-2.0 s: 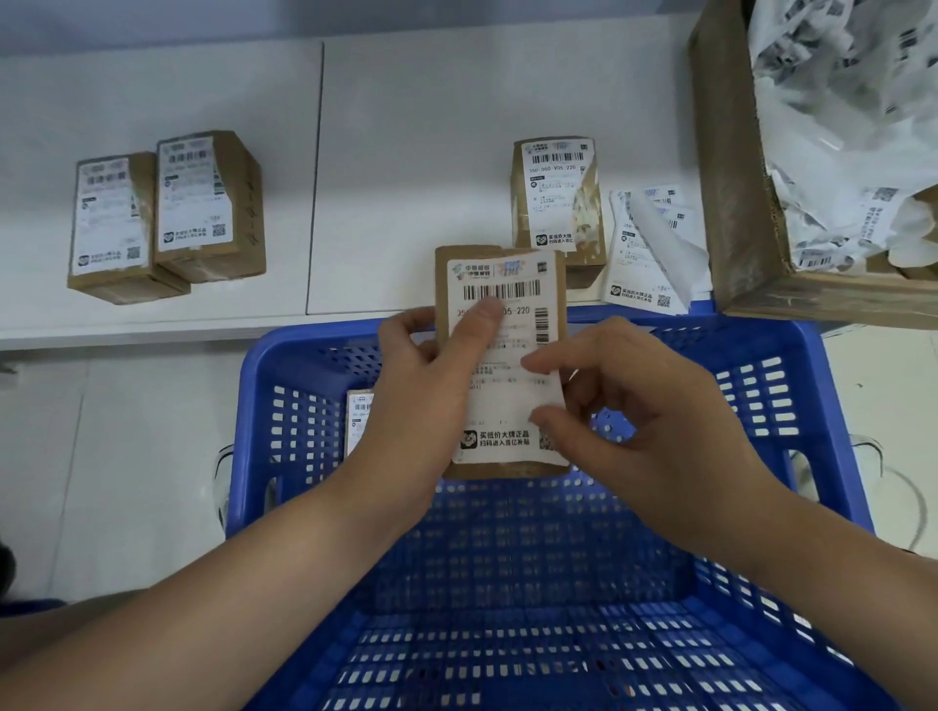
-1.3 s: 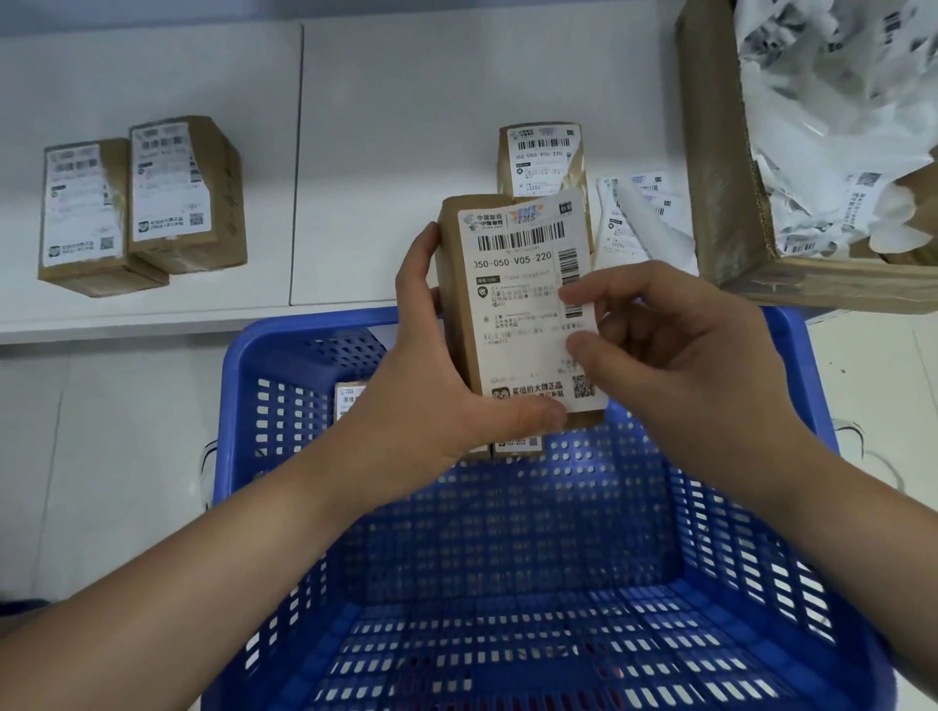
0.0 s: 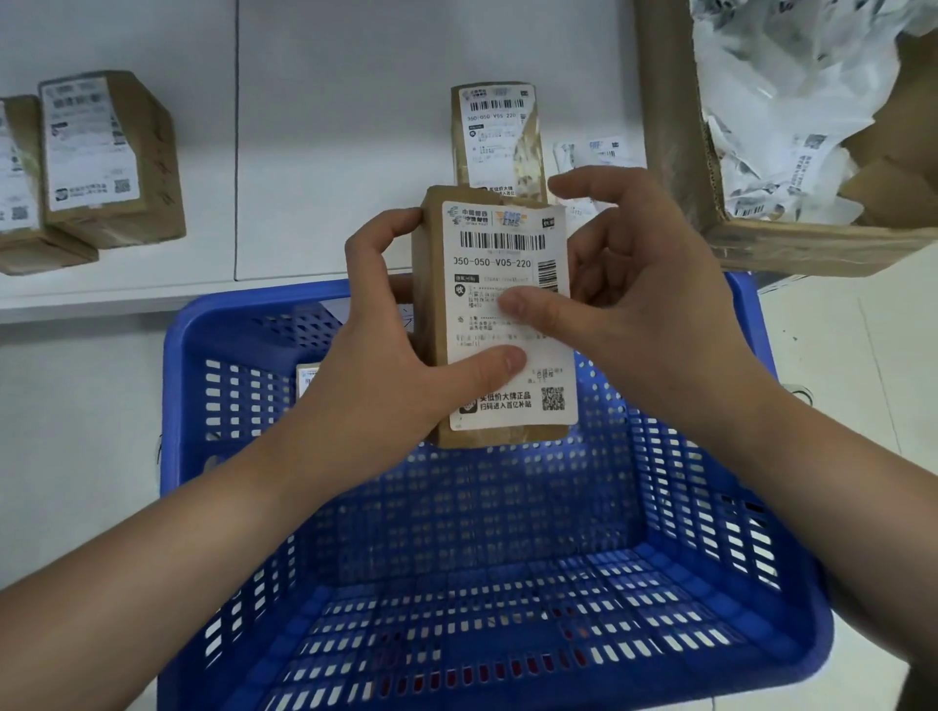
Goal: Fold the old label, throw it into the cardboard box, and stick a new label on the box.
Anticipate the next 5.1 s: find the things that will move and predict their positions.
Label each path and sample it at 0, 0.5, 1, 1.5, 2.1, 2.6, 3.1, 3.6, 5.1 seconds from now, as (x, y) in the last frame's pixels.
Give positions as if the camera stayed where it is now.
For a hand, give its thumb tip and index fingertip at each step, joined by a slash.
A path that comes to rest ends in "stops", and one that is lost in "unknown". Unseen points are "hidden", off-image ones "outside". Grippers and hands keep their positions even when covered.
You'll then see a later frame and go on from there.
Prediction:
small cardboard box with intact white label: (497, 315) (529, 352) (538, 325) (535, 309) (525, 305) (532, 314) (499, 291) (496, 295) (511, 307)
left hand: (514, 358)/(429, 213) (549, 405)/(484, 227) (554, 391)/(485, 212) (554, 382)/(476, 194) (530, 372)/(479, 185) (526, 383)/(495, 191) (509, 328)/(450, 179) (511, 336)/(452, 177) (505, 333)/(474, 182)
right hand: (507, 296)/(559, 187) (545, 262)/(576, 228) (518, 341)/(553, 201) (558, 279)/(573, 178) (582, 233)/(575, 179) (619, 184)/(608, 206) (514, 414)/(549, 165) (531, 439)/(557, 157) (581, 248)/(597, 197)

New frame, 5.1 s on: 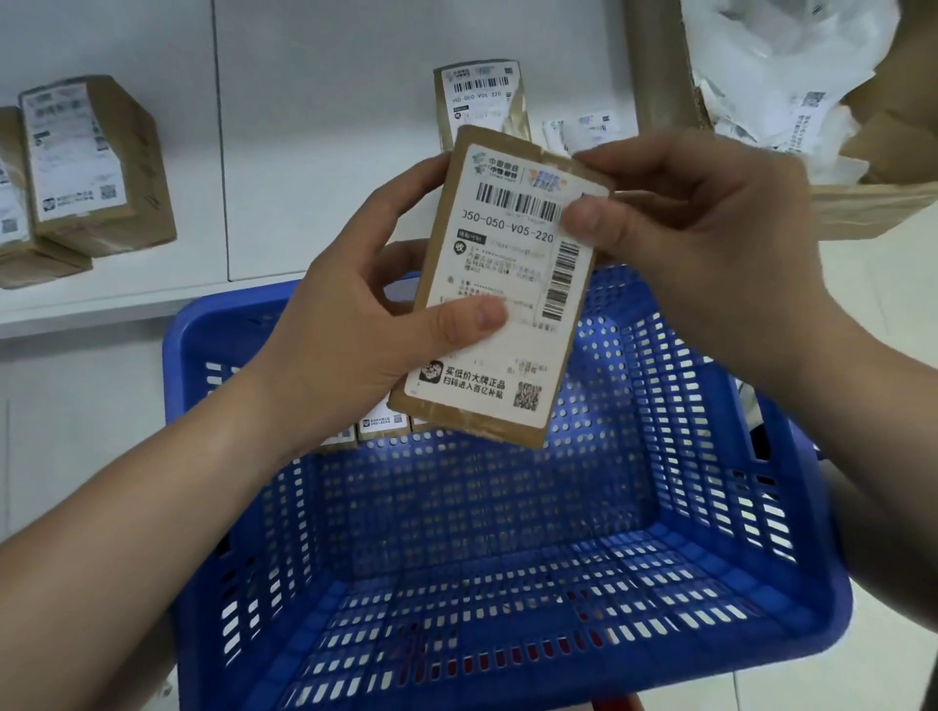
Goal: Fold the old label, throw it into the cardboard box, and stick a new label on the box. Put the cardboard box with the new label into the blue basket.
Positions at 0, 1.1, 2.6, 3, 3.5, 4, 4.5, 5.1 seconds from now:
small cardboard box with intact white label: (501, 286) (526, 332) (473, 262) (508, 286) (530, 340) (544, 371) (537, 366) (533, 367)
left hand: (495, 312)/(455, 159) (505, 299)/(492, 200) (436, 227)/(405, 159) (494, 292)/(433, 210) (467, 321)/(472, 296) (445, 251)/(424, 214) (443, 247)/(422, 209) (441, 247)/(421, 207)
right hand: (569, 221)/(584, 167) (573, 204)/(589, 228) (501, 325)/(556, 161) (467, 402)/(566, 211) (507, 403)/(568, 274) (517, 421)/(578, 332) (505, 392)/(560, 348) (521, 373)/(546, 341)

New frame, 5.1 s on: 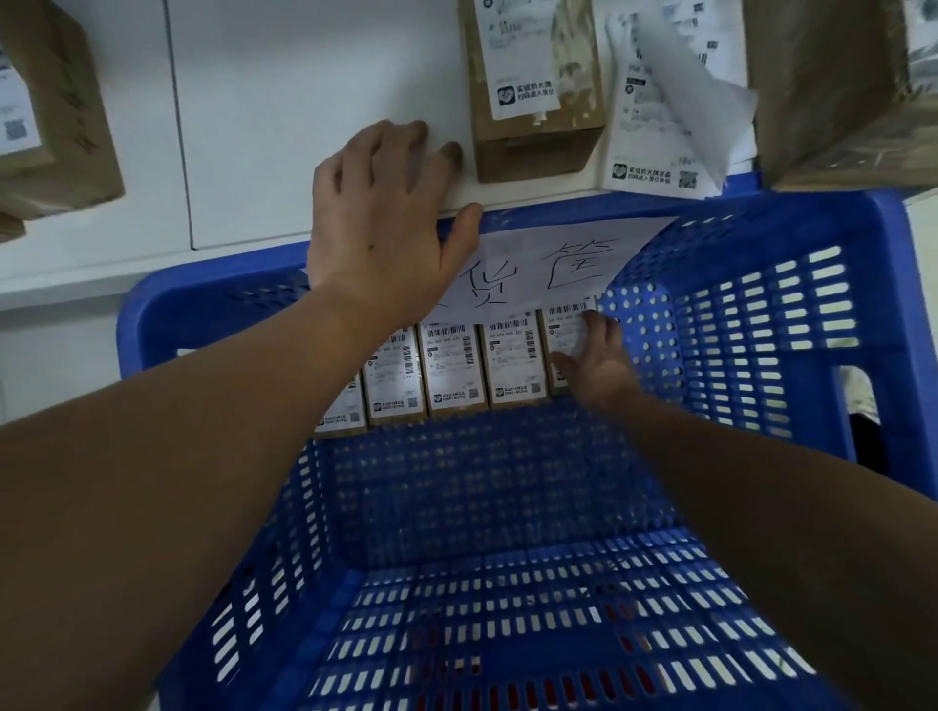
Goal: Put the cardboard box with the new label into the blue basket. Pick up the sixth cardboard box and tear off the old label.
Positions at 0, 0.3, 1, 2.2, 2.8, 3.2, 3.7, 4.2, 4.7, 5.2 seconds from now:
small cardboard box with intact white label: (570, 346) (574, 345) (583, 382) stops
small cardboard box with torn label residue: (531, 76) (531, 76) (531, 76) (588, 135) (569, 178) (537, 85) (506, 95) (506, 133) (488, 109) (496, 127)
torn white shipping label: (517, 44) (517, 44) (517, 44) (620, 109) (578, 152) (545, 74) (524, 73) (543, 103) (515, 86) (518, 96)
left hand: (464, 201)/(437, 146) (463, 202)/(437, 149) (445, 274)/(449, 218) (465, 182)/(399, 36) (533, 201)/outside (525, 153)/outside (532, 156)/outside (575, 197)/outside (518, 170)/outside (523, 177)/outside
right hand: (556, 352)/(585, 314) (579, 359)/(600, 322) (583, 380)/(596, 303) (534, 360)/outside (554, 460)/(666, 34) (543, 401)/outside (576, 277)/(582, 194) (560, 313)/(581, 237) (557, 307)/(559, 215) (598, 242)/(592, 183)

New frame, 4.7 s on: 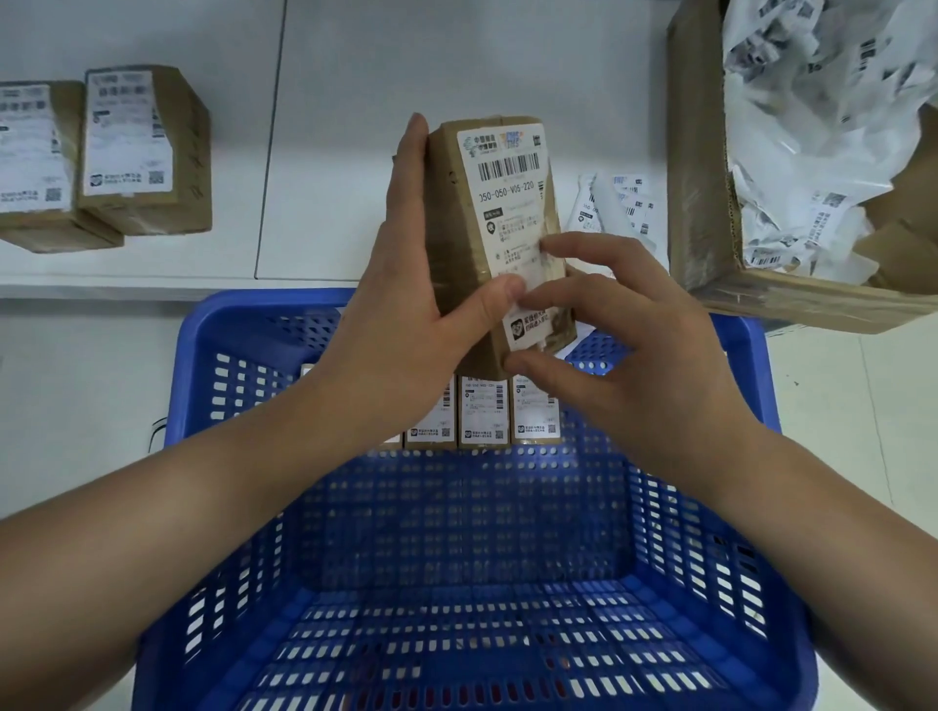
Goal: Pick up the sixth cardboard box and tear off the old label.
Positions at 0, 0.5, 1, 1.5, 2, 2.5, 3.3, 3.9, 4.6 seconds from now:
torn white shipping label: (513, 233) (514, 237) (499, 225) (512, 238) (496, 223) (496, 224) (511, 240) stops
left hand: (509, 276)/(413, 110) (511, 281)/(417, 121) (500, 273)/(399, 112) (507, 287)/(412, 117) (496, 275)/(393, 109) (505, 282)/(396, 112) (513, 292)/(415, 133) (506, 292)/(403, 128) (506, 295)/(410, 138)
right hand: (521, 352)/(528, 302) (547, 321)/(548, 289) (521, 342)/(526, 297) (513, 357)/(530, 316) (518, 338)/(522, 303) (524, 338)/(524, 306) (528, 346)/(533, 302) stops

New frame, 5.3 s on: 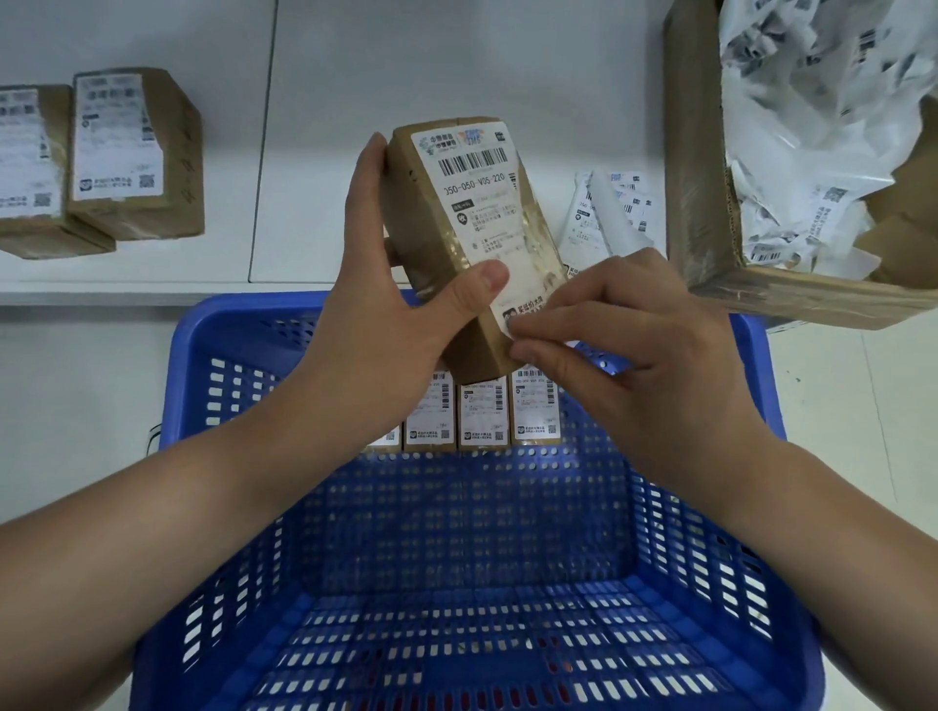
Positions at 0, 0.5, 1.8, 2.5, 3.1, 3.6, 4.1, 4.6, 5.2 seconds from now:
small cardboard box with torn label residue: (473, 246) (492, 254) (484, 250) (482, 236) (480, 252) (488, 255) (491, 285) (505, 280) (524, 291)
torn white shipping label: (485, 223) (510, 229) (498, 223) (503, 211) (505, 227) (517, 232) (526, 263) (541, 257) (564, 262)
left hand: (486, 268)/(380, 127) (508, 297)/(402, 136) (481, 297)/(391, 127) (481, 299)/(397, 105) (480, 316)/(407, 125) (487, 324)/(430, 126) (489, 340)/(464, 154) (533, 335)/(481, 150) (531, 355)/(511, 165)
right hand: (525, 335)/(522, 313) (541, 346)/(546, 352) (534, 337)/(533, 312) (556, 304)/(561, 314) (523, 351)/(532, 333) (543, 332)/(559, 328) (565, 327)/(577, 327) (533, 341)/(550, 282) (552, 317)/(556, 315)

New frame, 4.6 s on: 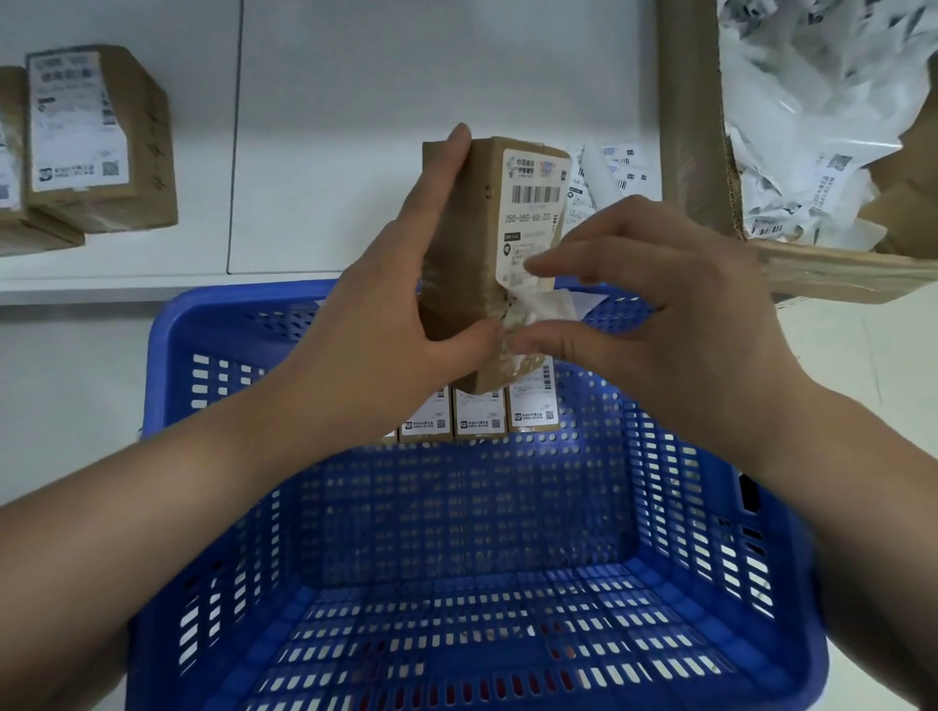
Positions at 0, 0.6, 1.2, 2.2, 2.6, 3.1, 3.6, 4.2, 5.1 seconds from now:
small cardboard box with torn label residue: (491, 261) (512, 272) (511, 280) (523, 317) (518, 317) (527, 309) (529, 308) (522, 301) (499, 278)
torn white shipping label: (529, 235) (554, 240) (558, 245) (575, 278) (568, 274) (585, 265) (589, 260) (597, 249) (586, 223)
left hand: (522, 320)/(460, 118) (521, 340)/(493, 134) (512, 337)/(491, 147) (538, 379)/(517, 201) (530, 382)/(507, 204) (528, 359)/(511, 179) (533, 353)/(507, 175) (527, 343)/(501, 164) (505, 321)/(467, 132)
right hand: (523, 325)/(539, 262) (542, 299)/(547, 297) (607, 262)/(615, 270) (557, 317)/(569, 282) (571, 289)/(576, 289) (589, 268)/(598, 282) (605, 258)/(615, 274) (622, 250)/(630, 265) (612, 226)/(619, 245)

